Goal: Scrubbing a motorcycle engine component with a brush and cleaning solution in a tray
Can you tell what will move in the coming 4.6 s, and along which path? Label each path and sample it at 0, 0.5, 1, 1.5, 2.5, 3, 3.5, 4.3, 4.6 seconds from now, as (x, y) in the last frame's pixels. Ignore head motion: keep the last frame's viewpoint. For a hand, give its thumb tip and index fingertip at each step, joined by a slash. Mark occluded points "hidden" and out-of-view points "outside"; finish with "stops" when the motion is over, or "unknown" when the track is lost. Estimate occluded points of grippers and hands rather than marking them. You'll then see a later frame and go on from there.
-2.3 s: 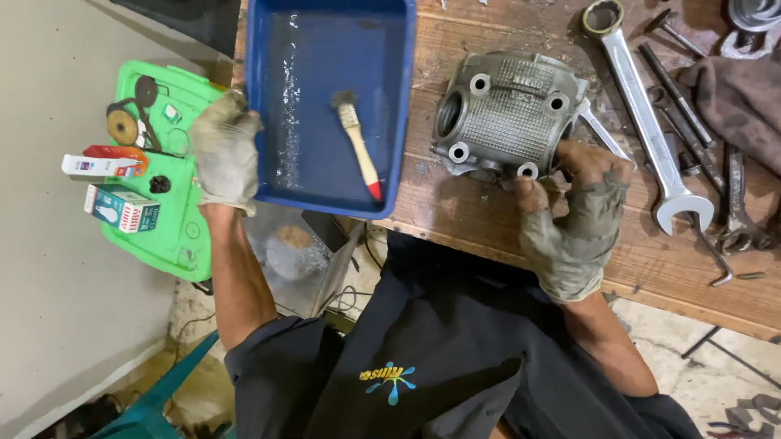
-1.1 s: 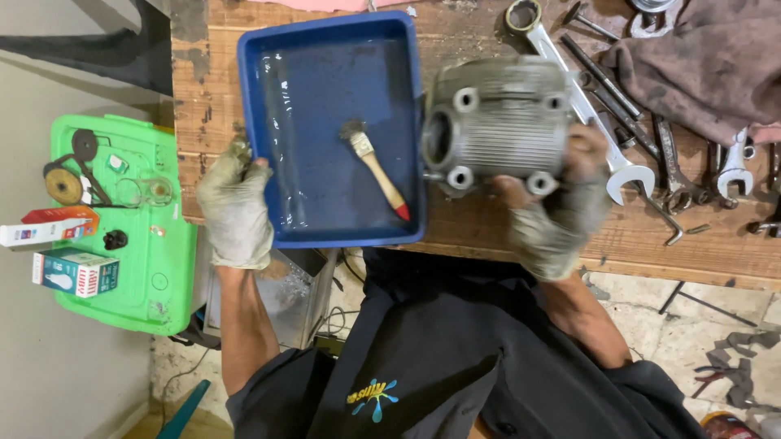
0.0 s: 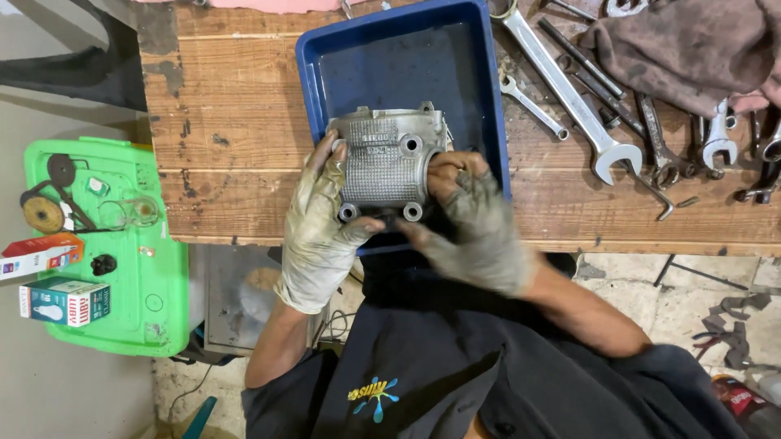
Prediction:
silver engine cylinder head: (388, 165) (400, 166) (414, 156) (413, 154) (417, 144) (418, 142) (415, 149) stops
red-tipped wooden paintbrush: (355, 179) (355, 179) (501, 155) (606, 89) (587, 127) (580, 122) (561, 137) (527, 135) (536, 115)
left hand: (386, 222)/(342, 144) (450, 228)/(370, 143) (439, 173)/(395, 99) (428, 192)/(403, 85) (442, 184)/(393, 94) (443, 184)/(395, 95) (441, 186)/(396, 99) (436, 191)/(395, 97) (433, 192)/(392, 97)
right hand: (401, 212)/(423, 186) (467, 200)/(481, 185) (484, 182)/(489, 170) (541, 119)/(548, 110) (501, 179)/(512, 174) (507, 170)/(519, 174) (500, 174)/(516, 173) (499, 170)/(514, 170) (497, 168)/(511, 168)

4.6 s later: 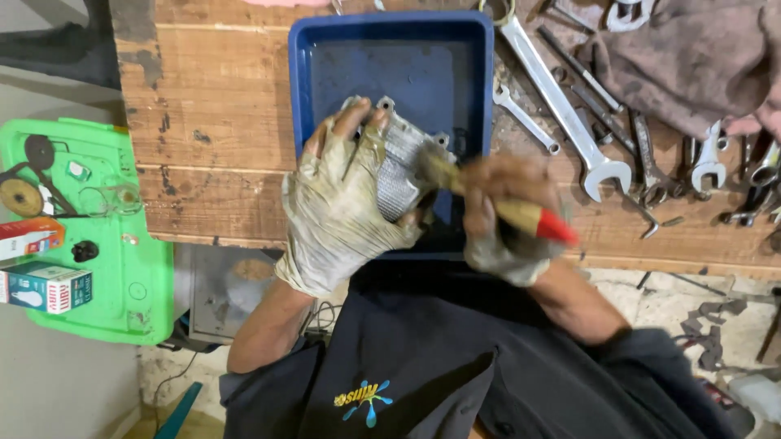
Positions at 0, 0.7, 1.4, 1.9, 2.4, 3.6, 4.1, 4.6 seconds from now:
silver engine cylinder head: (395, 162) (390, 159) (377, 168) (377, 164) (377, 164) (388, 162) (393, 153) (408, 153)
red-tipped wooden paintbrush: (500, 201) (501, 166) (443, 200) (455, 174) (438, 127) (513, 203) (522, 188) (508, 205)
left hand: (417, 203)/(377, 107) (424, 204)/(366, 103) (423, 206)/(343, 104) (428, 202)/(340, 105) (421, 199)/(337, 105) (423, 203)/(354, 111) (424, 199)/(354, 107) (432, 197)/(362, 104)
right hand: (482, 188)/(496, 189) (478, 169)/(494, 164) (434, 181)/(438, 183) (440, 154)/(444, 146) (426, 118)/(419, 106) (490, 190)/(534, 193) (484, 193)/(519, 174) (472, 196)/(480, 194)

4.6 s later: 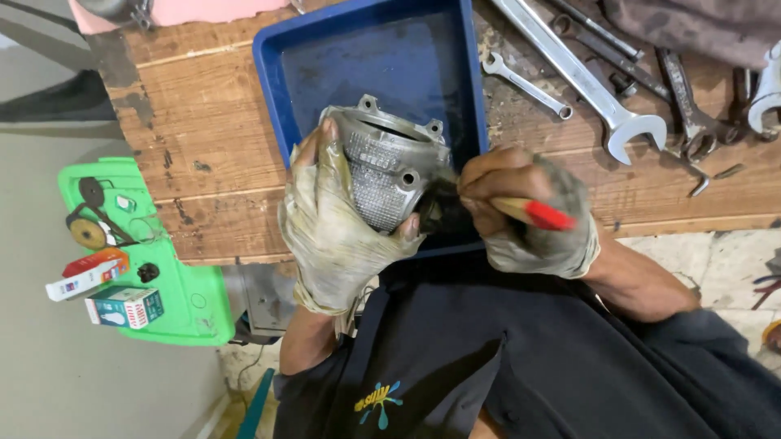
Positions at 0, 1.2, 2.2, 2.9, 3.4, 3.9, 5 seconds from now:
red-tipped wooden paintbrush: (505, 204) (517, 141) (501, 155) (494, 163) (501, 169) (518, 140) (522, 143)
left hand: (419, 208)/(326, 124) (417, 196)/(315, 127) stops
right hand: (466, 197)/(471, 196) (486, 147)/(500, 138) (474, 142)/(487, 152) (457, 151)/(475, 150) (475, 155)/(490, 162) (488, 134)/(495, 139) (498, 132)/(508, 133)

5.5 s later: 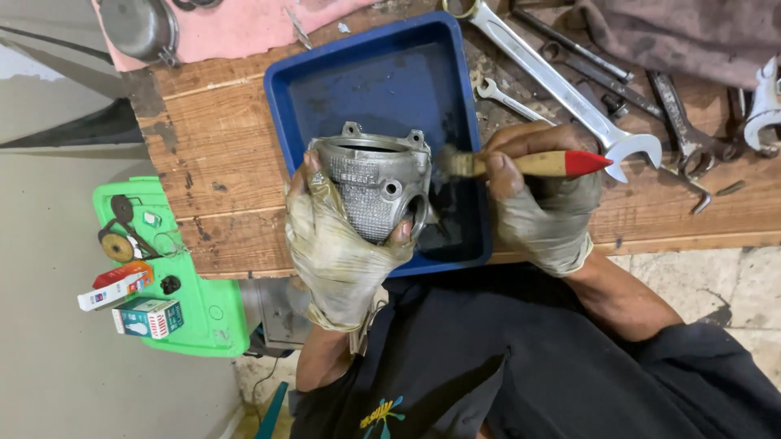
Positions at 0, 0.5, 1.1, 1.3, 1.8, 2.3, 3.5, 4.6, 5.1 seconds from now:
silver engine cylinder head: (372, 185) (365, 182) (365, 178) (366, 181) (374, 185) (374, 181) (373, 184) (354, 178) (351, 180)
red-tipped wooden paintbrush: (522, 163) (515, 128) (497, 154) (498, 158) (503, 176) (523, 159) (502, 159) (492, 156) (488, 150)
left hand: (410, 216)/(307, 160) (407, 205)/(296, 159) (403, 208)/(302, 156) (405, 207)/(303, 155) (409, 209)/(305, 154) (407, 206)/(297, 155) (388, 195)/(318, 133) (350, 202)/(293, 133) (347, 207)/(284, 133)
right hand: (488, 159)/(497, 162) (487, 133)/(494, 134) (477, 149)/(482, 151) (475, 155)/(485, 155) (470, 181)/(468, 172) (492, 160)/(488, 158) (477, 155)/(476, 154) (459, 169)/(463, 182) (469, 143)/(463, 150)

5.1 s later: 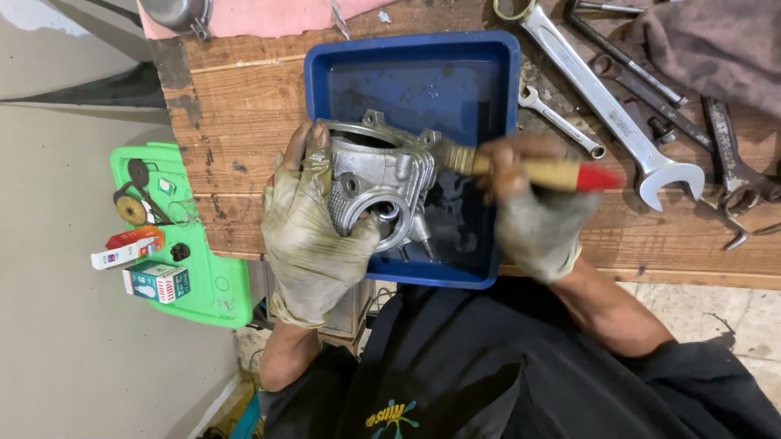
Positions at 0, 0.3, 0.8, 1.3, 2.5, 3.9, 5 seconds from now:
silver engine cylinder head: (378, 183) (380, 190) (398, 194) (383, 191) (374, 187) (376, 175) (392, 185)
red-tipped wooden paintbrush: (525, 168) (519, 185) (467, 139) (515, 120) (492, 255) (494, 204) (606, 146)
left hand: (370, 208)/(315, 131) (371, 213)/(323, 136) (408, 233)/(372, 156) (362, 224)/(340, 149) (357, 201)/(303, 129) (345, 201)/(297, 115) (348, 202)/(329, 110)
right hand: (506, 159)/(498, 164) (501, 161)/(497, 173) (458, 155)/(458, 164) (480, 137)/(477, 149) (471, 240)/(470, 227) (492, 187)/(477, 183) (545, 121)/(545, 132)

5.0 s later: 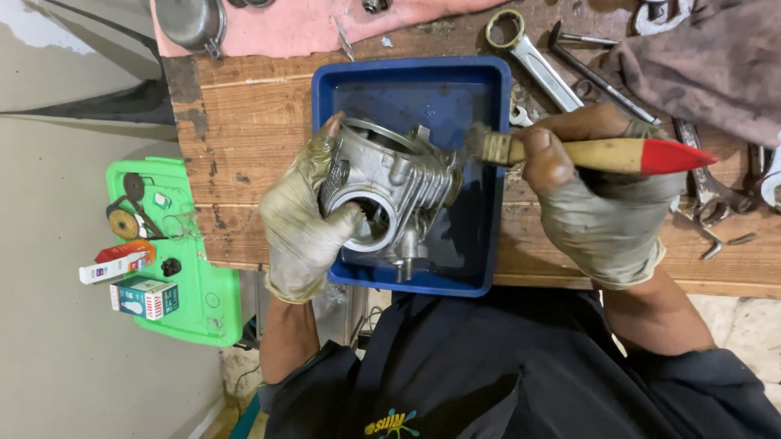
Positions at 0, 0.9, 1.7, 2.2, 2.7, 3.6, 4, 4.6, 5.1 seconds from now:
silver engine cylinder head: (390, 191) (400, 166) (421, 157) (394, 183) (387, 180) (391, 180) (389, 180) stops
red-tipped wooden paintbrush: (586, 154) hidden hidden (591, 189) (484, 256) (503, 234) (504, 229) (548, 240) (516, 215)
left hand: (349, 207)/(334, 120) (368, 191)/(368, 119) (379, 180)/(371, 135) (368, 183)/(337, 108) (351, 189)/(328, 109) (348, 193)/(332, 112) (349, 196)/(334, 114) (352, 194)/(329, 109) (345, 191)/(326, 109)

